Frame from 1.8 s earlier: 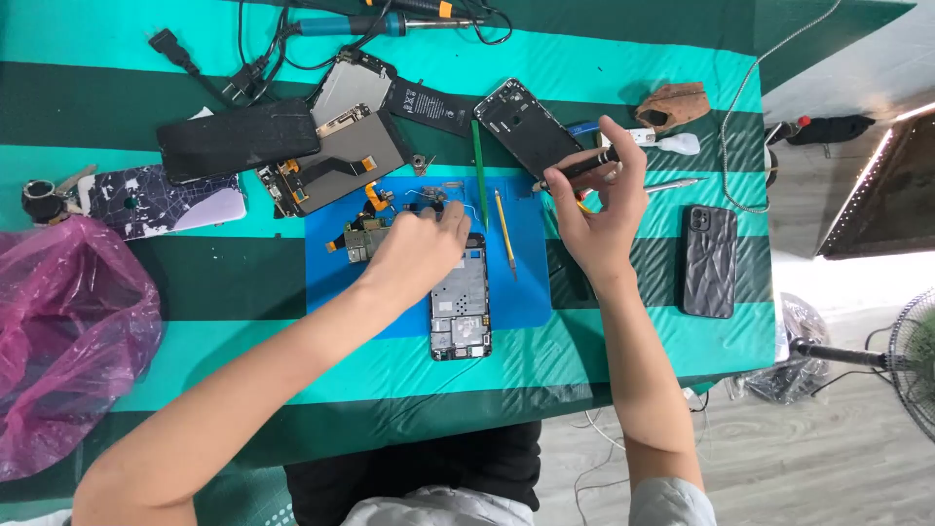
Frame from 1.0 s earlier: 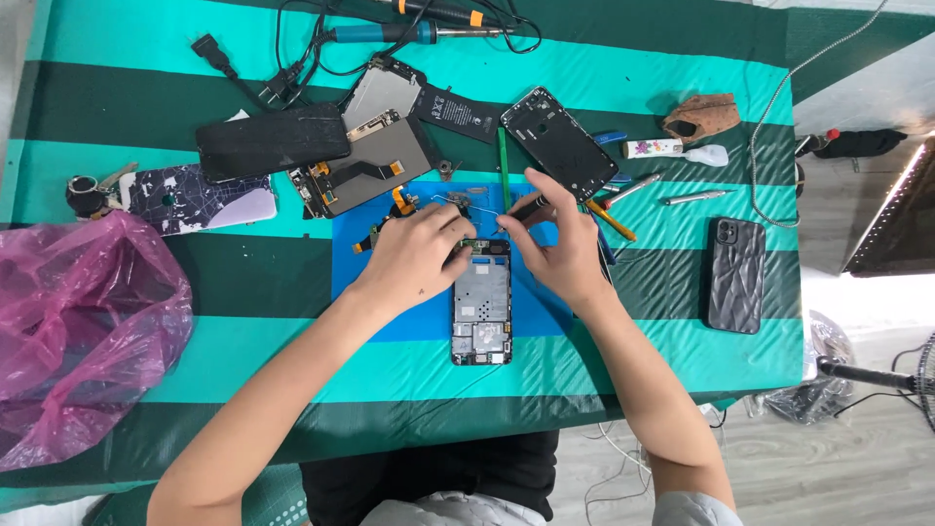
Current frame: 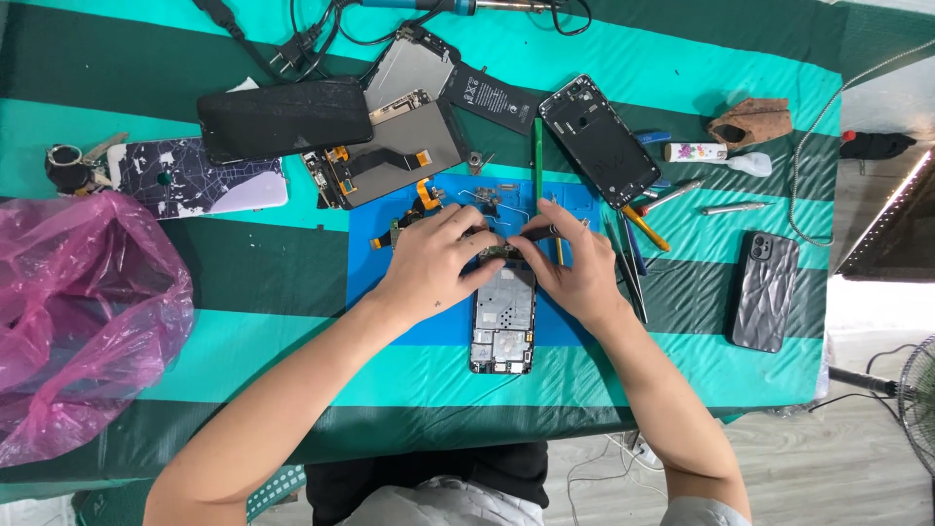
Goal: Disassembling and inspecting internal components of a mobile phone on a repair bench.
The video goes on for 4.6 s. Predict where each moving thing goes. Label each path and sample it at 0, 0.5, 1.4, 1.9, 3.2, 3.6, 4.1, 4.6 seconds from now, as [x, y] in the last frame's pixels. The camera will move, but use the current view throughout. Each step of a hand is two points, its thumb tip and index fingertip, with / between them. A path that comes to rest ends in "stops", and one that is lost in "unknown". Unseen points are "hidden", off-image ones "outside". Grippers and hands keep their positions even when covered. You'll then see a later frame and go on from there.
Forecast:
black precision screwdriver: [538, 232] [538, 234] [530, 240] [538, 232] [630, 197] [617, 224] [608, 226] [619, 228]
right hand: [517, 237]/[540, 197] [517, 239]/[539, 200] [520, 245]/[517, 215] [527, 238]/[547, 194] [607, 203]/[630, 147] [608, 221]/[589, 204] [605, 228]/[576, 181] [614, 230]/[588, 178]

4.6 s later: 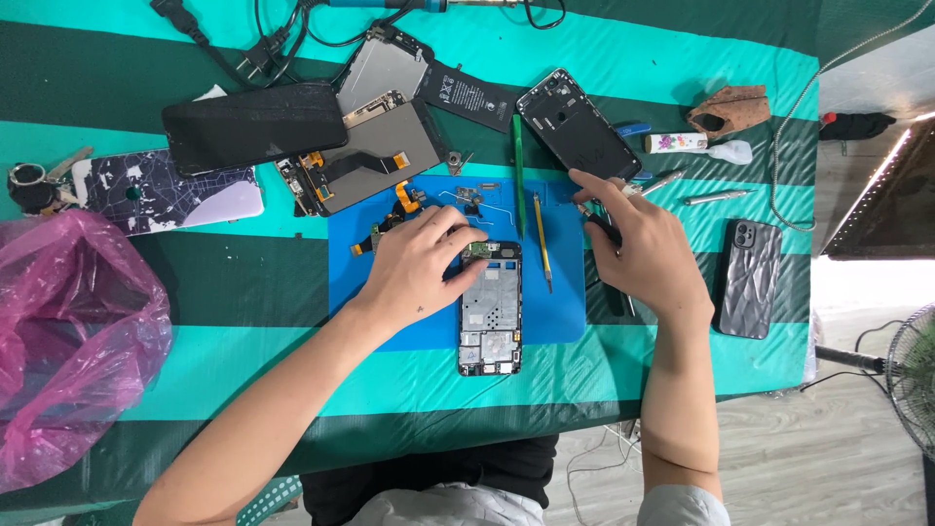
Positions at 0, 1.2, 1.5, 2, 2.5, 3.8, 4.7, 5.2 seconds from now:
black precision screwdriver: [602, 224] [602, 213] [572, 218] [503, 242] [501, 240] [500, 251] [485, 240] [497, 239]
left hand: [482, 256]/[480, 244] [481, 261]/[485, 232] [474, 268]/[480, 206] [468, 262]/[472, 187] [468, 261]/[473, 188] [470, 255]/[472, 202] [468, 257]/[470, 195] [468, 259]/[473, 194]
right hand: [597, 225]/[568, 174] [590, 216]/[574, 158] [546, 227]/[599, 157] [490, 244]/[492, 223] [489, 240]/[493, 218] [466, 241]/[471, 214] [466, 244]/[464, 214] [477, 238]/[481, 205]

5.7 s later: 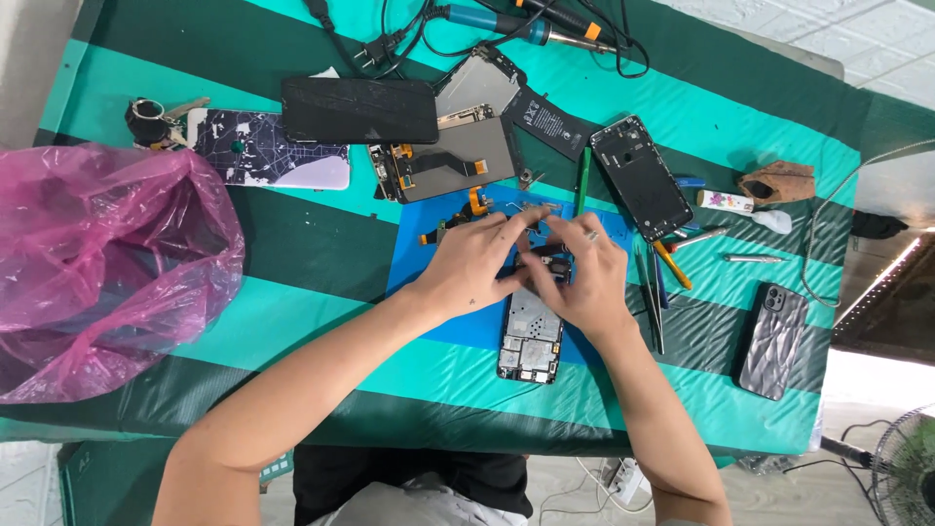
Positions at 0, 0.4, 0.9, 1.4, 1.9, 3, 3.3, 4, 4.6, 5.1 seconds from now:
black precision screwdriver: [549, 248] [550, 248] [563, 246] [560, 250] [561, 245] [683, 222] [672, 222] [686, 224] [719, 230] [681, 237]
left hand: [525, 268]/[545, 208] [528, 269]/[545, 209] [528, 270]/[547, 211] [527, 268]/[548, 215] [528, 267]/[547, 217] [530, 266]/[548, 223] [529, 266]/[547, 227] [534, 264]/[544, 245] [540, 266]/[542, 244] [532, 266]/[535, 257]
right hand: [532, 254]/[549, 219] [545, 253]/[550, 215] [548, 245]/[563, 214] [544, 245]/[555, 220] [545, 251]/[563, 217] [655, 220]/[681, 203] [650, 221]/[668, 202] [666, 221]/[682, 215] [684, 214]/[695, 222] [680, 227]/[677, 230]

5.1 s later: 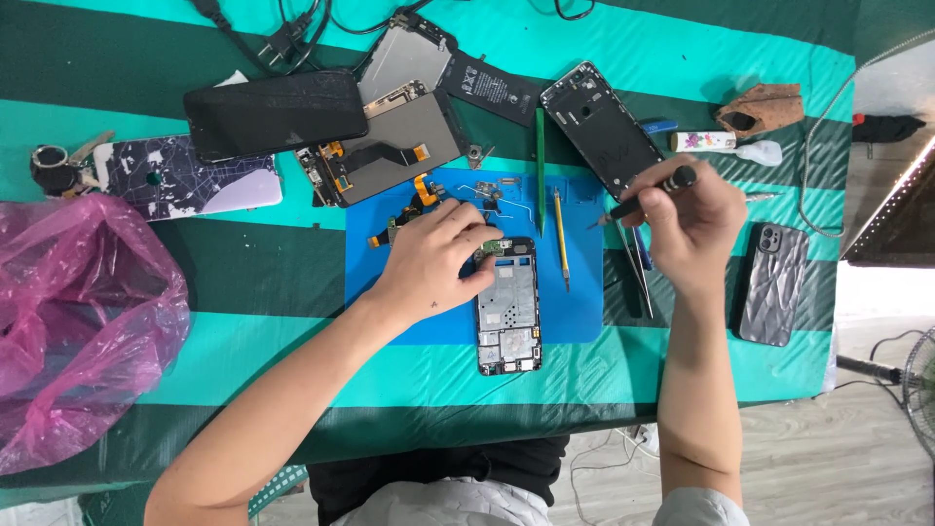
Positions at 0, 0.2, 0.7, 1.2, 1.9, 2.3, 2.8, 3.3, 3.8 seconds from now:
black precision screwdriver: [646, 197] [585, 214] [579, 213] [543, 237] [530, 247] [555, 237] [542, 236] stops
opened phone chassis with silver plates: [508, 305] [508, 307] [507, 308] [509, 313] [512, 311] [507, 314] [483, 319] [489, 313] [489, 313]
right hand: [642, 187]/[642, 189] [573, 211]/[578, 205] [572, 202]/[566, 204] [523, 255]/[526, 226] [524, 257]/[519, 238] [534, 239]/[527, 230] [537, 235]/[543, 204] [545, 234]/[557, 210] [541, 234]/[557, 210]

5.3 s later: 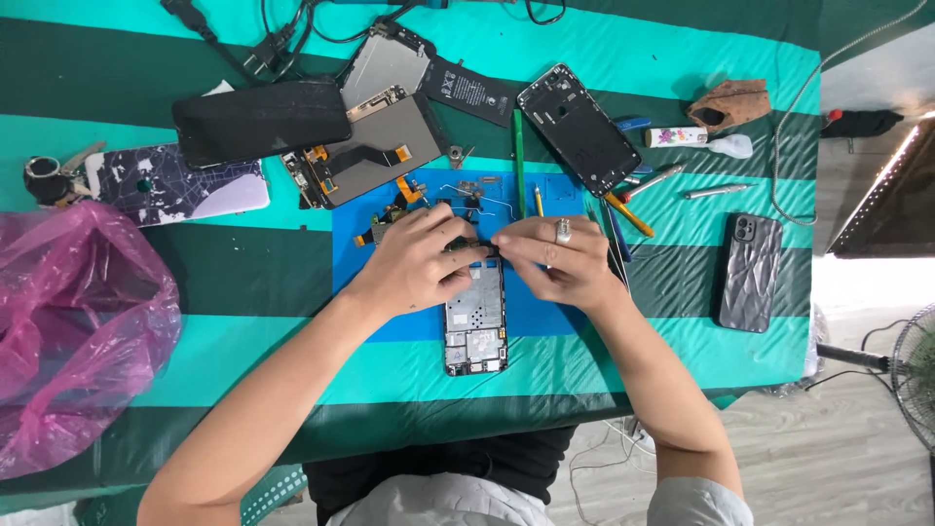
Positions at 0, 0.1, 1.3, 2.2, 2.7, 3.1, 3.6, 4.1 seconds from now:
opened phone chassis with silver plates: [475, 308] [475, 308] [474, 309] [490, 322] [480, 321] [484, 321] [492, 319] [478, 308]
left hand: [459, 253]/[479, 259] [459, 253]/[476, 260] [461, 254]/[480, 258] [480, 258]/[491, 257] [467, 256]/[480, 255] [471, 255]/[482, 254] [478, 253]/[491, 260] [465, 254]/[480, 258]
right hand: [501, 246]/[492, 241] [499, 248]/[490, 244] [516, 227]/[511, 213] [512, 241]/[520, 229] [502, 233]/[514, 227] [514, 245]/[515, 228] [507, 244]/[508, 218] [518, 248]/[508, 220]

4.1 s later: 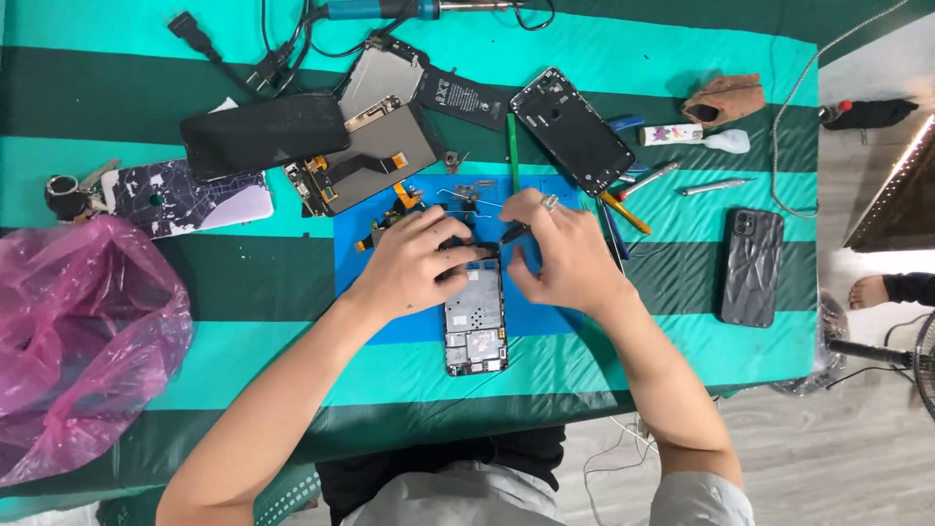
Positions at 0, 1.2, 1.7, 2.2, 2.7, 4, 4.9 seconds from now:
black precision screwdriver: [514, 232] [826, 467] [843, 511] outside [775, 333] [526, 230] [518, 236]
right hand: [512, 248]/[501, 221] [703, 300]/[697, 333] unknown

